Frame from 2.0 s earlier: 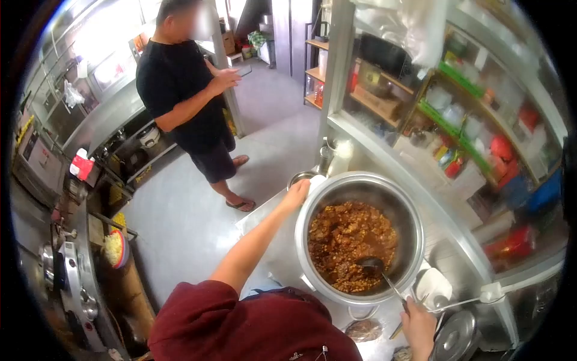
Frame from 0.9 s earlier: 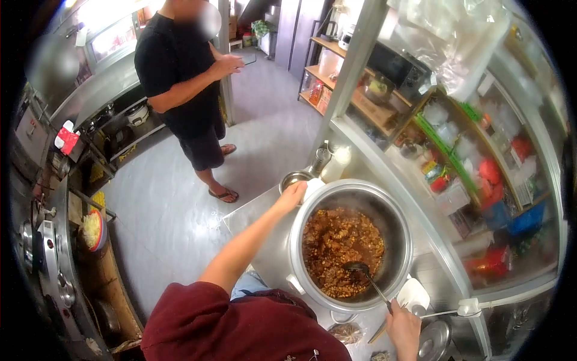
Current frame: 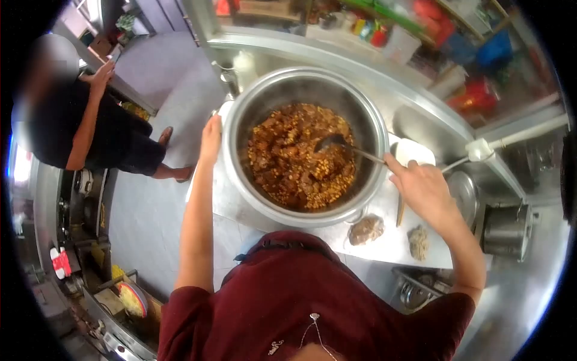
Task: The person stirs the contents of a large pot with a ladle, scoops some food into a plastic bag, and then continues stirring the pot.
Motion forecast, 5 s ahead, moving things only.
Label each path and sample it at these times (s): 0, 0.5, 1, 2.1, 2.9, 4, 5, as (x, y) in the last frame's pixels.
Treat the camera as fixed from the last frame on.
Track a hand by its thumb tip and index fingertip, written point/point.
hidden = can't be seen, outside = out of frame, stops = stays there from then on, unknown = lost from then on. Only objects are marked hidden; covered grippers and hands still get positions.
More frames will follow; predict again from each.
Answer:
metal ladle: (356, 151) (342, 150) (342, 140) (332, 138) (332, 138) (331, 142) (353, 147)
left hand: (216, 115)/(220, 116) (216, 113)/(217, 113) (216, 113)/(218, 112) (217, 113)/(222, 112) (215, 113)/(221, 114) (215, 115)/(220, 115) (189, 72)/(182, 66)
right hand: (401, 178)/(395, 157) (386, 183)/(372, 157) (380, 171)/(366, 145) (364, 172)/(358, 146) (371, 169)/(366, 148) (368, 174)/(362, 152) (378, 185)/(383, 169)

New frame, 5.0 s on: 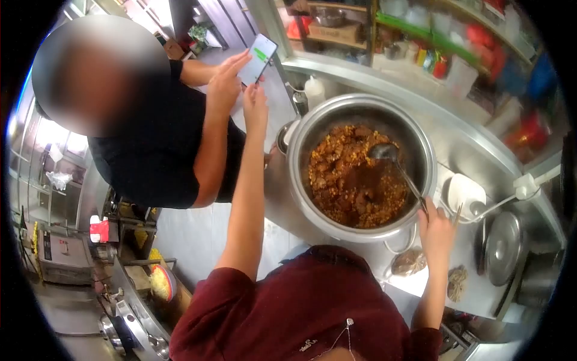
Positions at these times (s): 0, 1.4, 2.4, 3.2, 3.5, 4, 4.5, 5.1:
metal ladle: (404, 174) (382, 174) (393, 166) (414, 167) (413, 176) (414, 178) stops
left hand: (265, 91)/(259, 85) (286, 130)/(292, 132) (288, 132)/(294, 132) (276, 97)/(263, 87) (280, 52)/(268, 43) (281, 135)/(285, 140) (286, 130)/(288, 130) (281, 100)/(270, 89)
right hand: (423, 212)/(429, 198) (414, 199)/(403, 179) (425, 201)/(415, 175) (444, 202)/(441, 183) (439, 209)/(439, 188) (441, 209)/(441, 189) (440, 213)/(440, 196) (441, 215)/(442, 197)

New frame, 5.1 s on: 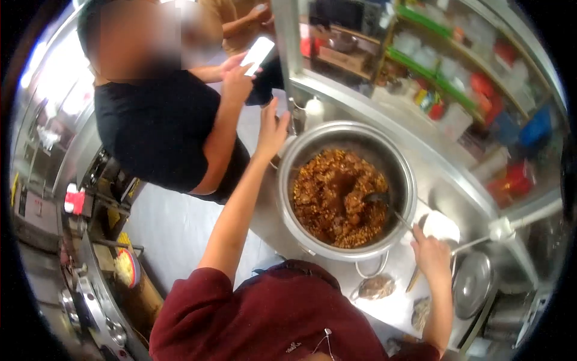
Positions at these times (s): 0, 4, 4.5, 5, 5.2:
metal ladle: (394, 211) (382, 206) (378, 216) (378, 210) (375, 206)
right hand: (415, 244)/(418, 228) (415, 231)/(402, 213) (411, 251)/(401, 230) (412, 251)/(402, 226) (406, 246)/(397, 222)

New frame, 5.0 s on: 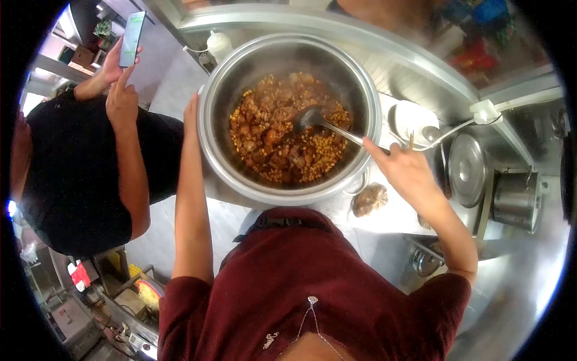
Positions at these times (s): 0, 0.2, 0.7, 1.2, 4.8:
metal ladle: (334, 128) (328, 123) (307, 118) (303, 88) (305, 91)
right hand: (395, 165)/(371, 139) (386, 161)/(364, 135) (358, 147)/(336, 122) (355, 121)/(341, 101) (349, 113)/(333, 97)

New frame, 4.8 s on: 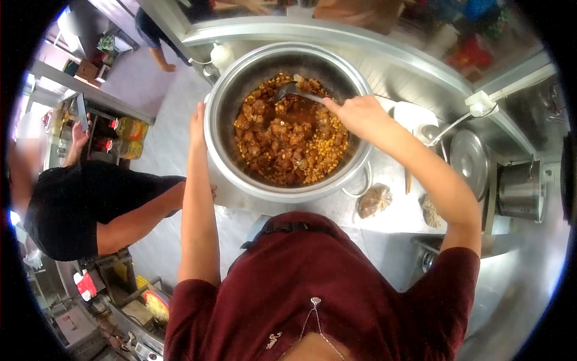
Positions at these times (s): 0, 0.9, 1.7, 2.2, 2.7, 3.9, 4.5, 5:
metal ladle: (303, 94) (318, 86) (307, 86) (346, 124) (316, 96) (344, 128) (344, 110) (339, 110)
right hand: (345, 112)/(329, 98) (373, 117)/(347, 94) (346, 98)/(332, 88) (398, 149)/(378, 134) (363, 118)/(348, 104) (402, 161)/(376, 138) (394, 149)/(377, 127) (384, 143)/(371, 124)

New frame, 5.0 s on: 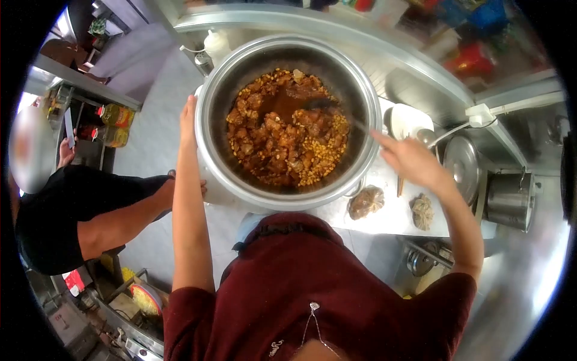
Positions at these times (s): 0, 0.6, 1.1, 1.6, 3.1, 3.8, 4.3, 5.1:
metal ladle: (344, 116) (292, 112) (278, 133) (286, 145) (328, 110) (315, 106) (320, 93) (308, 96)
right hand: (388, 155)/(376, 133) (342, 135)/(324, 119) (331, 152)/(311, 140) (335, 155)/(317, 145) (377, 131)/(354, 120) (361, 119)/(339, 110) (367, 118)/(347, 108) (352, 120)/(329, 102)

